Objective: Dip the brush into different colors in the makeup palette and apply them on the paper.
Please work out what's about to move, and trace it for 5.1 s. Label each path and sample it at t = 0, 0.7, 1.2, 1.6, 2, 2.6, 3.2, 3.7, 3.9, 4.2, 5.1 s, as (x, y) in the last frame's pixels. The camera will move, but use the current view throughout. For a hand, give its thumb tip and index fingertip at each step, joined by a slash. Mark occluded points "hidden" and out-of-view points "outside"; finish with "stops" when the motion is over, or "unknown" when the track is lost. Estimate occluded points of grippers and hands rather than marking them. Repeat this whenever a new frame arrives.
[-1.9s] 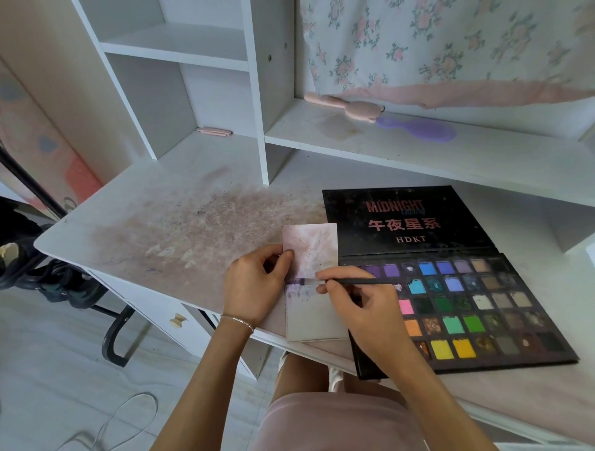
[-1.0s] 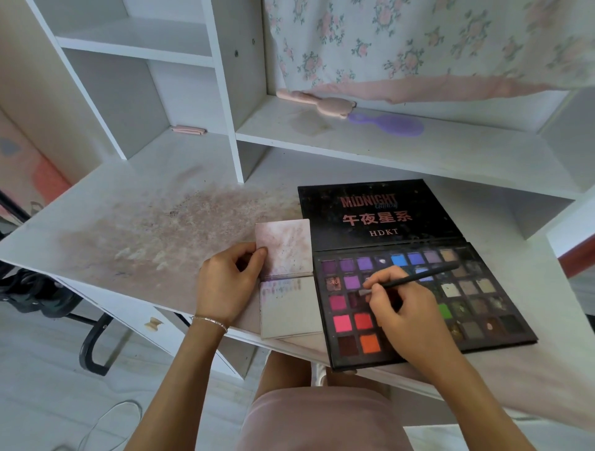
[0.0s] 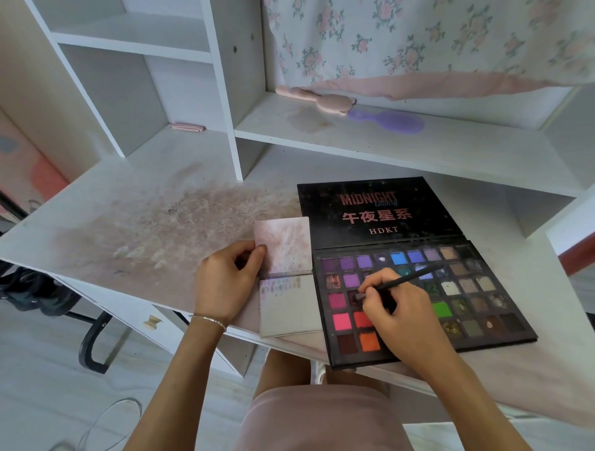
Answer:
thin black makeup brush: (399, 281) (327, 280) (308, 284) (308, 285) (308, 284) (306, 285) (304, 284) (389, 268) (439, 273) (441, 278) (424, 277)
right hand: (362, 289)/(360, 298) (298, 284)/(297, 286) (286, 289)/(283, 293) (284, 291)/(283, 296) (285, 289)/(282, 294) (284, 289)/(282, 294) (285, 287)/(283, 292) (353, 260)/(337, 259) (393, 267)/(385, 271) (396, 277)/(393, 280) (388, 284)/(384, 290)

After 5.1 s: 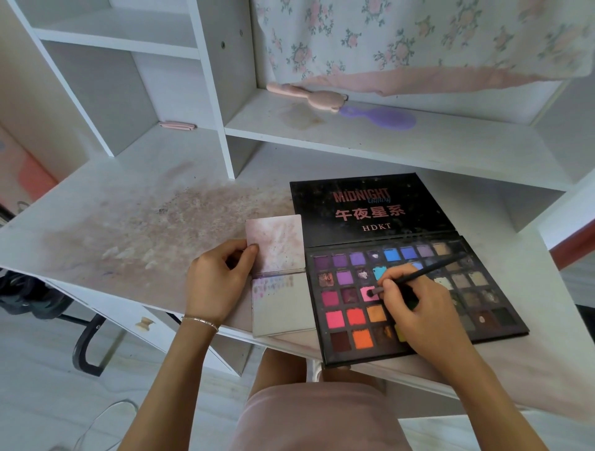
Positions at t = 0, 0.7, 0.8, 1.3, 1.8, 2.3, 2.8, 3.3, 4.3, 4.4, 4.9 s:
thin black makeup brush: (416, 273) (419, 272) (404, 271) (310, 273) (302, 279) (301, 280) (301, 279) (302, 277) (304, 278) (313, 272) (438, 266)
right hand: (381, 281)/(376, 287) (379, 277)/(376, 283) (362, 280)/(361, 281) (282, 277)/(281, 281) (279, 282)/(278, 286) (279, 285)/(280, 290) (279, 284)/(279, 289) (278, 283)/(278, 288) (280, 283)/(279, 289) (287, 274)/(283, 277) (395, 261)/(387, 262)

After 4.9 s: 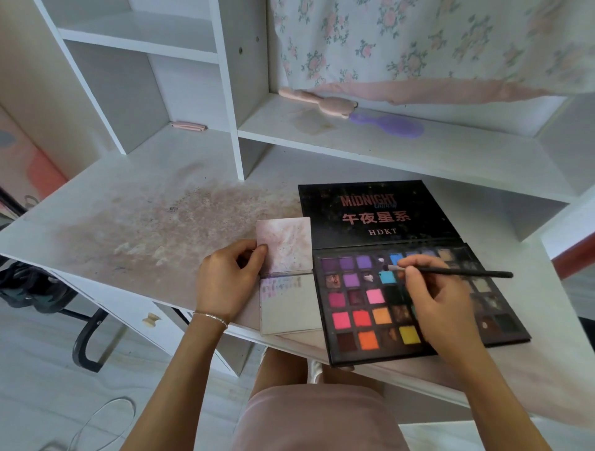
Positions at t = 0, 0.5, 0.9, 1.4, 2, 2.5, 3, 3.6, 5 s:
thin black makeup brush: (446, 272) (447, 274) (442, 274) (443, 276) (423, 275) (319, 279) (316, 282) stops
right hand: (403, 266)/(396, 266) (411, 278)/(406, 284) (407, 279)/(401, 286) (408, 282)/(402, 289) (384, 278)/(379, 285) (297, 278)/(298, 283) (293, 284)/(292, 288) stops

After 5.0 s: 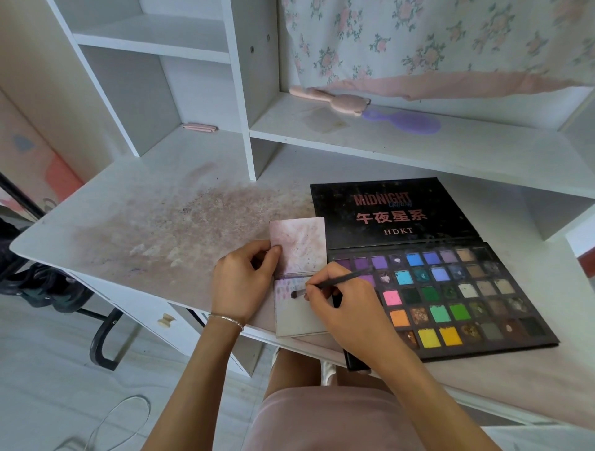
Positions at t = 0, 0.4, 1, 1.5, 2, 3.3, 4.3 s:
thin black makeup brush: (329, 283) (361, 270) (500, 271) (484, 276) (480, 277) (339, 282) (335, 285)
right hand: (306, 286)/(304, 288) (332, 269)/(328, 270) (453, 269)/(448, 271) (442, 280)/(441, 285) (440, 281)/(438, 288) (319, 281)/(318, 287) (315, 286)/(312, 291)

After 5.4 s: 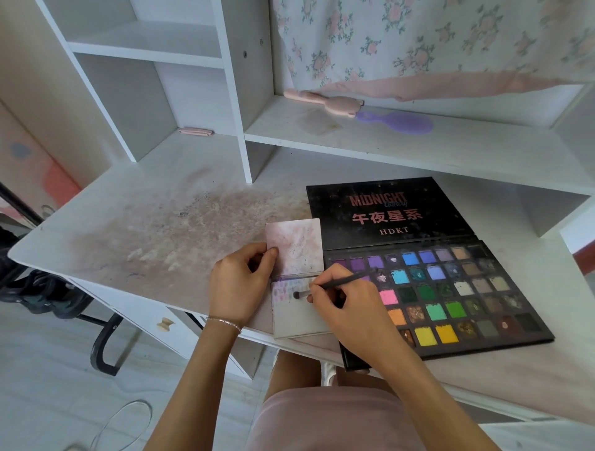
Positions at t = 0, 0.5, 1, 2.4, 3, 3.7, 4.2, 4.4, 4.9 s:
thin black makeup brush: (331, 285) (355, 275) (506, 287) (502, 278) (483, 275) (335, 283) stops
right hand: (310, 285)/(309, 291) (331, 274)/(328, 277) (458, 273)/(452, 268) (462, 277)/(459, 284) (440, 274)/(437, 279) (317, 283)/(315, 286) stops

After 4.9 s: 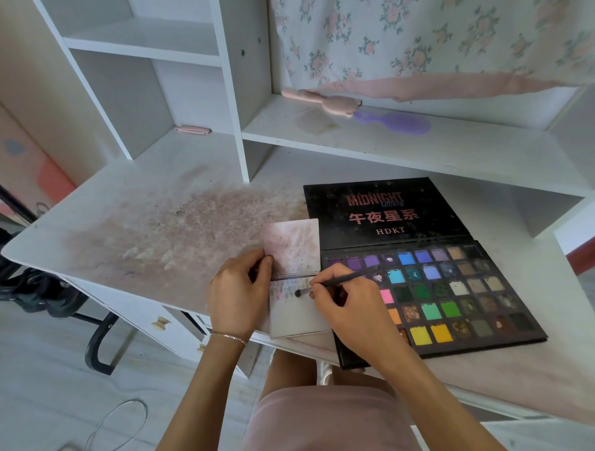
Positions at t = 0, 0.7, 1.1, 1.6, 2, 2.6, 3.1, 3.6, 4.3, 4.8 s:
thin black makeup brush: (332, 282) (332, 282) (338, 280) (448, 289) (529, 300) (519, 302) (517, 306) (521, 306) (349, 282) (346, 283)
right hand: (311, 284)/(307, 286) (310, 284)/(308, 286) (316, 282)/(312, 284) (405, 277)/(398, 272) (488, 284)/(491, 281) (480, 291)/(479, 289) (476, 293)/(475, 294) (477, 291)/(477, 290) (321, 284)/(318, 284) (320, 285)/(317, 285)

